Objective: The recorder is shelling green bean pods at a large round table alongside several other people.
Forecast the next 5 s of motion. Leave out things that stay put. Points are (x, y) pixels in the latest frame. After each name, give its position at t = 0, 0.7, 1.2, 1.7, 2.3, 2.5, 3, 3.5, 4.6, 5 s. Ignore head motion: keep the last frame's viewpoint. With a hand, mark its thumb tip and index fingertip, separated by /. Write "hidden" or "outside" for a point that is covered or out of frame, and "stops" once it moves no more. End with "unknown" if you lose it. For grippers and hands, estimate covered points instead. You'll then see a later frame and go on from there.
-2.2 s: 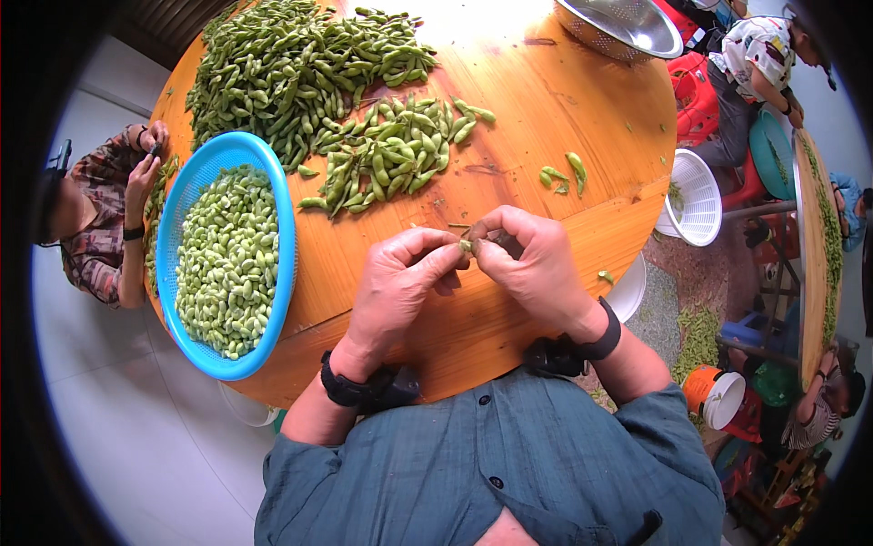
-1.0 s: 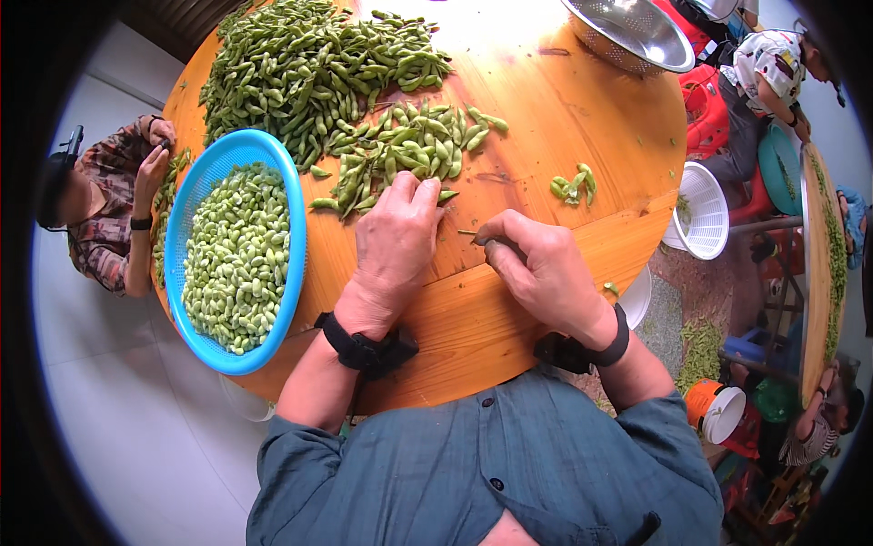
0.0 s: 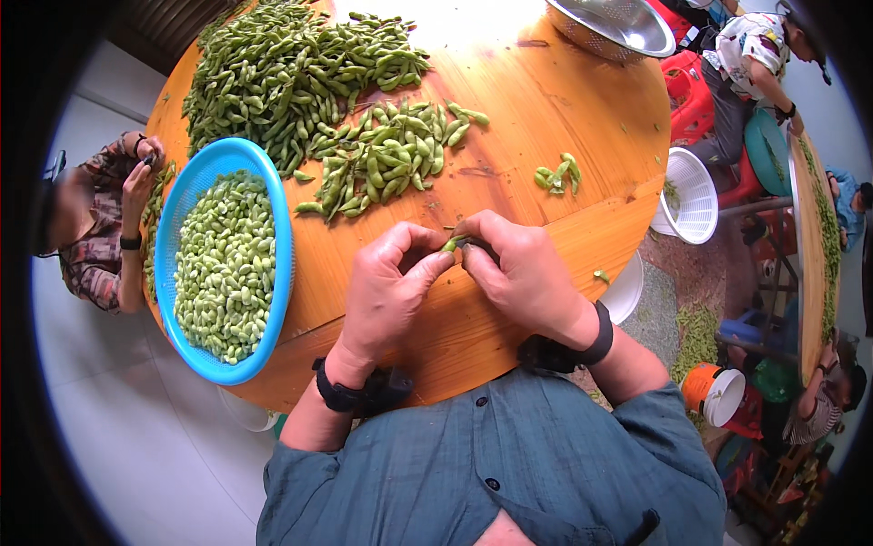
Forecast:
small dark knife: (476, 244) (481, 249) (478, 246) (496, 284) (493, 291) (492, 286) (489, 249) (497, 290) (497, 292) (481, 238)
left hand: (447, 258)/(443, 248) (442, 251)/(433, 246) (450, 257)/(441, 254) (435, 253)/(440, 252) (436, 256)/(445, 282) (451, 260)/(441, 258) (435, 244)/(444, 254) (438, 250)/(455, 265) (439, 242)/(453, 245) (424, 228)/(437, 225)
right hand: (470, 246)/(467, 236) (473, 249)/(468, 238) (469, 244)/(463, 232) (466, 246)/(453, 241) (461, 251)/(446, 249) (461, 244)/(449, 243) (462, 246)/(459, 244) (458, 242)/(454, 250) (459, 234)/(460, 245) (461, 236)/(462, 239)

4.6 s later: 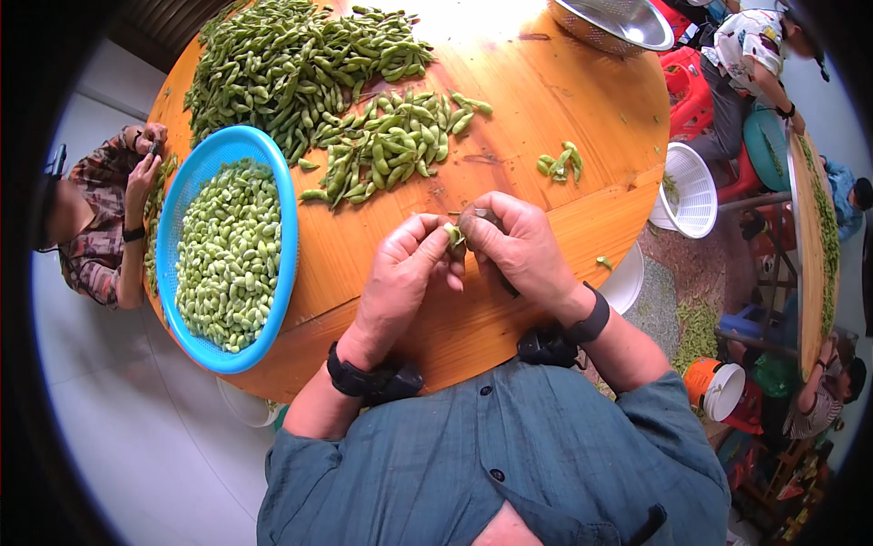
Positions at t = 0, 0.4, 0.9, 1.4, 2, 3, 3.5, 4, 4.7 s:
small dark knife: (502, 277) (486, 224) (533, 204) hidden hidden (479, 234) (462, 245) (471, 235) (456, 256)
short green bean pod: (453, 236) (440, 228) (436, 223) (466, 242) hidden hidden hidden hidden hidden
left hand: (444, 228)/(458, 231) (430, 213)/(442, 211) (429, 216)/(431, 208) (449, 227)/(456, 233) (359, 252)/(351, 248) (378, 167)/(366, 168) (420, 221)/(430, 224) (438, 245)/(431, 239) (436, 246)/(429, 240)
right hand: (464, 219)/(465, 231) (466, 221)/(467, 224) (517, 203)/(517, 196) (464, 257)/(488, 245) (497, 186)/(512, 179) (475, 236)/(468, 227) (464, 231)/(453, 233) (464, 234)/(457, 231) (455, 237)/(452, 242)

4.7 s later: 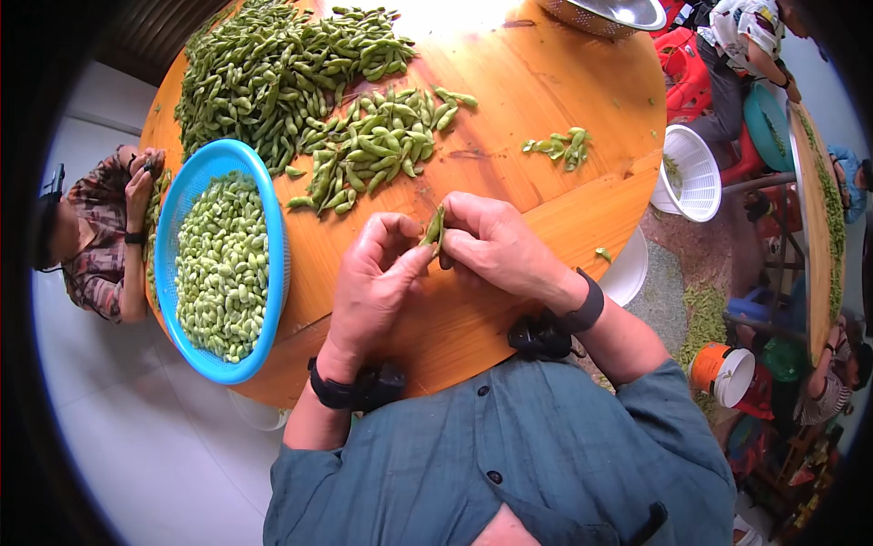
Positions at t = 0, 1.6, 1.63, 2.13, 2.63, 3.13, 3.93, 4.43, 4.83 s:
small dark knife: (446, 255) hidden hidden hidden (493, 272) (489, 230) (485, 233) (489, 240) (493, 231)
green bean pod with stem: (434, 228) (432, 224) (432, 224) (434, 236) (447, 241) (457, 231) (455, 230) (460, 239) (463, 235)
left hand: (425, 247)/(418, 241) (409, 215)/(418, 223) (409, 214)/(418, 223) (413, 215)/(426, 231) (434, 236)/(433, 242) (440, 229)/(431, 233) (438, 230)/(439, 216) (439, 233)/(454, 227) (436, 231)/(457, 225)
right hand: (445, 236)/(442, 241) (436, 229)/(450, 226) (437, 229)/(449, 227) (444, 229)/(448, 241) (449, 236)/(449, 251) (457, 235)/(458, 236) (461, 233)/(458, 230) (470, 239)/(459, 234) (471, 231)/(468, 228)

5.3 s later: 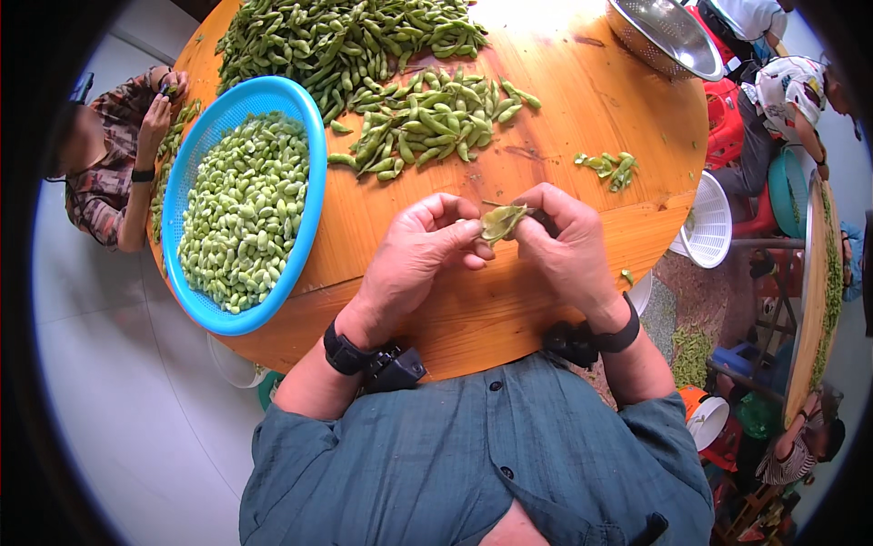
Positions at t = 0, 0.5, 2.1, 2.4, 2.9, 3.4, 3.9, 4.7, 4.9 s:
small dark knife: (542, 221) (655, 157) (492, 231) (492, 231) (494, 221) hidden hidden hidden (523, 225)
green bean pod with stem: (501, 222) (609, 161) stops
green bean pod: hidden hidden (477, 209) (477, 208) (481, 210) (479, 222) (477, 230) (479, 230) (482, 235)
left hand: (469, 220)/(478, 213) (280, 207)/(276, 182) (468, 221)/(457, 216) (468, 223)/(462, 224) (473, 224)/(468, 219) (469, 229)/(466, 235) (473, 243)/(462, 232) (472, 222)/(474, 241) (476, 228)/(474, 240)
right hand: (517, 217)/(516, 212) (653, 160)/(654, 133) (494, 224)/(484, 218) (498, 225)/(488, 220) (493, 217)/(490, 209) (492, 226)/(496, 231) (494, 231)/(489, 249) (492, 226)/(492, 234) (495, 221)/(492, 231)

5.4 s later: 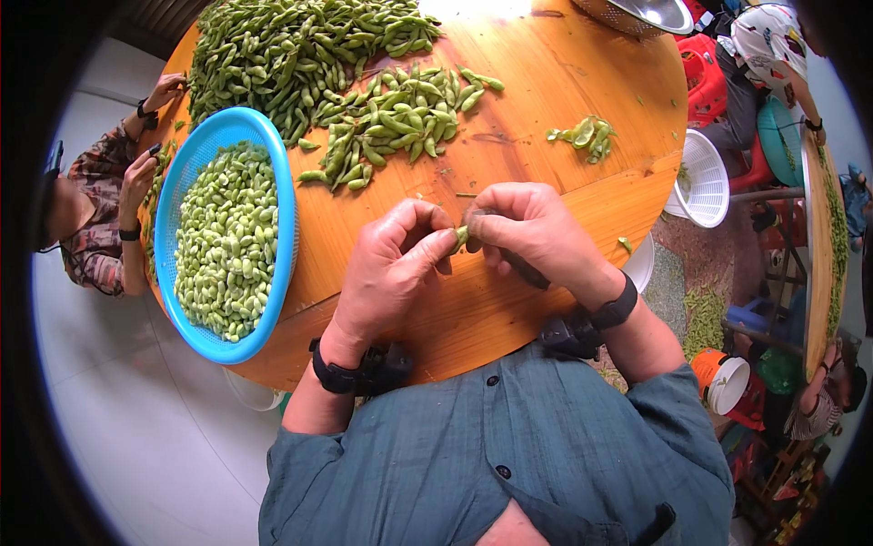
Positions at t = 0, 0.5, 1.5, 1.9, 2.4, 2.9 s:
small dark knife: (520, 265) (511, 270) (562, 152) (575, 142) (482, 211) (481, 228)
green bean pod: (460, 238) (458, 239) (534, 157) (548, 159) (566, 161) (566, 161)
small green bean pod: hidden hidden hidden hidden (393, 176) (421, 214)
left hand: (450, 234)/(449, 232) (449, 239)/(456, 222) (365, 251)/(374, 230) (297, 256)/(285, 231) (393, 201)/(391, 188) (411, 215)/(413, 212)
right hand: (470, 219)/(466, 232) (474, 212)/(465, 229) (550, 150)/(547, 147) (574, 142)/(565, 128) (489, 214)/(479, 205) (474, 225)/(464, 211)

